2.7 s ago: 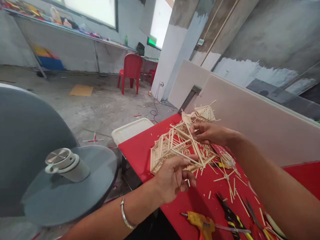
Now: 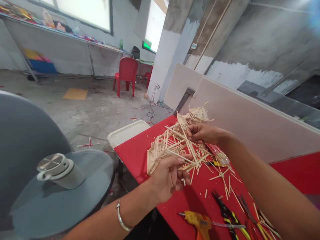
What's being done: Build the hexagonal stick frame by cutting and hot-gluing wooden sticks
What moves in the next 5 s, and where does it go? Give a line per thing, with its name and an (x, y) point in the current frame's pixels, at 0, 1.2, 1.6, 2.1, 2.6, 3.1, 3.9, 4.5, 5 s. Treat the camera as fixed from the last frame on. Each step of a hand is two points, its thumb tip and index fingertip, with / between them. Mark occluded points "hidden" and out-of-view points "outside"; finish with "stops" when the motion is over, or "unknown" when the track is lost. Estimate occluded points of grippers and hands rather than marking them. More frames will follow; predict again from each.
thin wooden stick: (193, 151) (195, 133) (261, 171) (259, 238) outside (262, 232) (255, 213) (258, 204) (262, 197)
black and yellow cutters: (228, 215) (228, 215) (228, 215) (231, 215) (234, 215) (237, 215) (254, 210) outside (253, 201)
left hand: (182, 163)/(192, 157) (172, 168)/(171, 161) (240, 195)/(256, 189) outside outside (268, 239)/(256, 238) (260, 218)/(251, 220) (263, 207)/(252, 211) (267, 200)/(258, 205)
right hand: (188, 141)/(192, 137) (202, 126)/(208, 125) (274, 158)/(291, 167) outside outside (242, 237)/(247, 216) (260, 220)/(257, 212) outside/(288, 221) (250, 210)/(243, 206)

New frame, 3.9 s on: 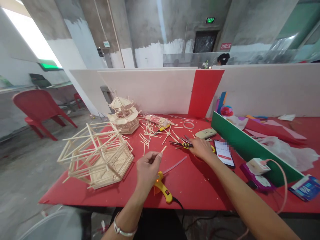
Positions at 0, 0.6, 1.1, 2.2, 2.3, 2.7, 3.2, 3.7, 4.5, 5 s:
thin wooden stick: (161, 153) (160, 146) (157, 140) (154, 139) (154, 139) (153, 139) (151, 139) (149, 139) (149, 141) (147, 142)
black and yellow cutters: (186, 145) (198, 130) (172, 143) (168, 145) (168, 144) (168, 144) (167, 144) (167, 144) (168, 150) (168, 141)
left hand: (162, 154)/(162, 159) (161, 146)/(160, 153) (159, 140)/(159, 146) (158, 139)/(160, 140) (157, 139)/(160, 142) (157, 139)/(157, 148) (157, 139)/(155, 147) (157, 138)/(155, 145) (154, 140)/(153, 147) (151, 141)/(151, 144)
right hand: (191, 148)/(190, 144) (198, 136)/(192, 138) (170, 150)/(170, 150) (175, 156)/(167, 149) (174, 155)/(168, 148) (175, 157)/(165, 145) (174, 155)/(164, 144) (174, 155)/(166, 147) (176, 165)/(168, 159) (175, 149)/(171, 143)

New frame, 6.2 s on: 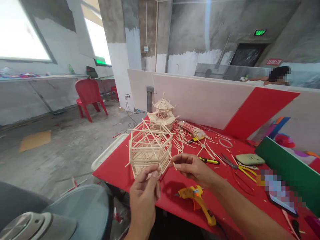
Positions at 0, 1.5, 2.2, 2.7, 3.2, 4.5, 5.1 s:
thin wooden stick: (164, 169) (154, 153) (152, 151) (151, 151) (150, 154) (150, 154) (155, 149)
left hand: (159, 171)/(158, 167) (150, 155)/(155, 139) (149, 155)/(153, 138) (149, 154)/(151, 137) (147, 155)/(155, 140) (148, 156)/(154, 139) (151, 152)/(157, 138)
right hand: (175, 168)/(172, 161) (169, 158)/(160, 147) (172, 157)/(163, 146) (172, 157)/(166, 148) (172, 157)/(166, 149) (172, 157)/(167, 150) (173, 153)/(162, 143)

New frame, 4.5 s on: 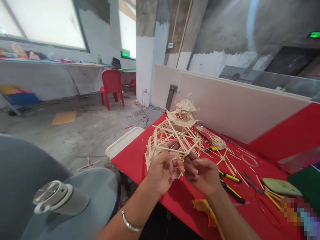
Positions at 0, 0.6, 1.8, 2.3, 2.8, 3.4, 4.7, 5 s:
thin wooden stick: (174, 155) (181, 151) (179, 161) (211, 208) (206, 204) (180, 178) (171, 153) (175, 158)
yellow hot glue gun: (204, 207) (204, 207) (204, 207) (204, 207) (204, 207) (211, 208) (234, 145) (226, 141)
left hand: (175, 156)/(179, 139) (178, 153)/(183, 139) (179, 165)/(174, 150) (220, 204)/(214, 199) (213, 202)/(203, 192) (186, 169)/(176, 167) (176, 157)/(173, 155) (173, 162)/(173, 155)
right hand: (198, 163)/(192, 154) (201, 159)/(189, 146) (206, 168)/(196, 154) (228, 235)/(217, 235) (229, 225)/(218, 212) (222, 221)/(220, 214) (233, 162)/(231, 161) (226, 156)/(225, 155)

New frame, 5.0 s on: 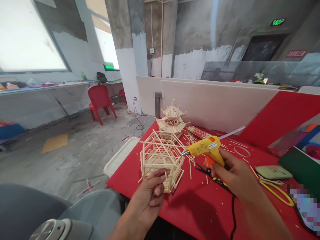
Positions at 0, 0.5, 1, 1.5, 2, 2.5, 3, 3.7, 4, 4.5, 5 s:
thin wooden stick: (166, 174) (159, 166) (162, 166) (162, 166) (162, 166) (162, 165) (161, 167) (162, 168) stops
yellow hot glue gun: (209, 148) (201, 148) (200, 144) (197, 143) (192, 136) (184, 138) (186, 143) (188, 143) (194, 144) (199, 146) (192, 143)
left hand: (164, 178)/(163, 171) (151, 168)/(163, 162) (152, 164)/(167, 157) (154, 165)/(169, 158) (154, 165)/(168, 153) (155, 165)/(168, 154) (154, 166)/(169, 158) stops
right hand: (211, 163)/(210, 161) (206, 163)/(205, 161) (206, 159)/(205, 156) (205, 157)/(203, 155) (189, 148)/(199, 143) (186, 147)/(192, 138) (186, 152)/(195, 146) (188, 154)/(196, 148) (193, 154)/(201, 153) (204, 158)/(211, 157) (202, 152)/(206, 152)

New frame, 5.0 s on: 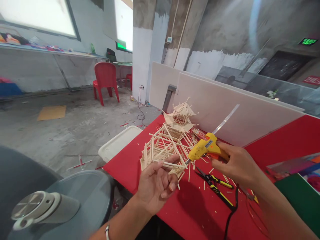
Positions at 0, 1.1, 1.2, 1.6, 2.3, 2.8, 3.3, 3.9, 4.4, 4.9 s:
yellow hot glue gun: (206, 147) (208, 143) (220, 147) (219, 199) (203, 209) stops
right hand: (215, 159)/(220, 159) (213, 154)/(217, 152) (221, 160)/(225, 156) (221, 211)/(224, 205) (209, 205)/(209, 199) (185, 140)/(183, 137) (176, 141)/(174, 135) stops

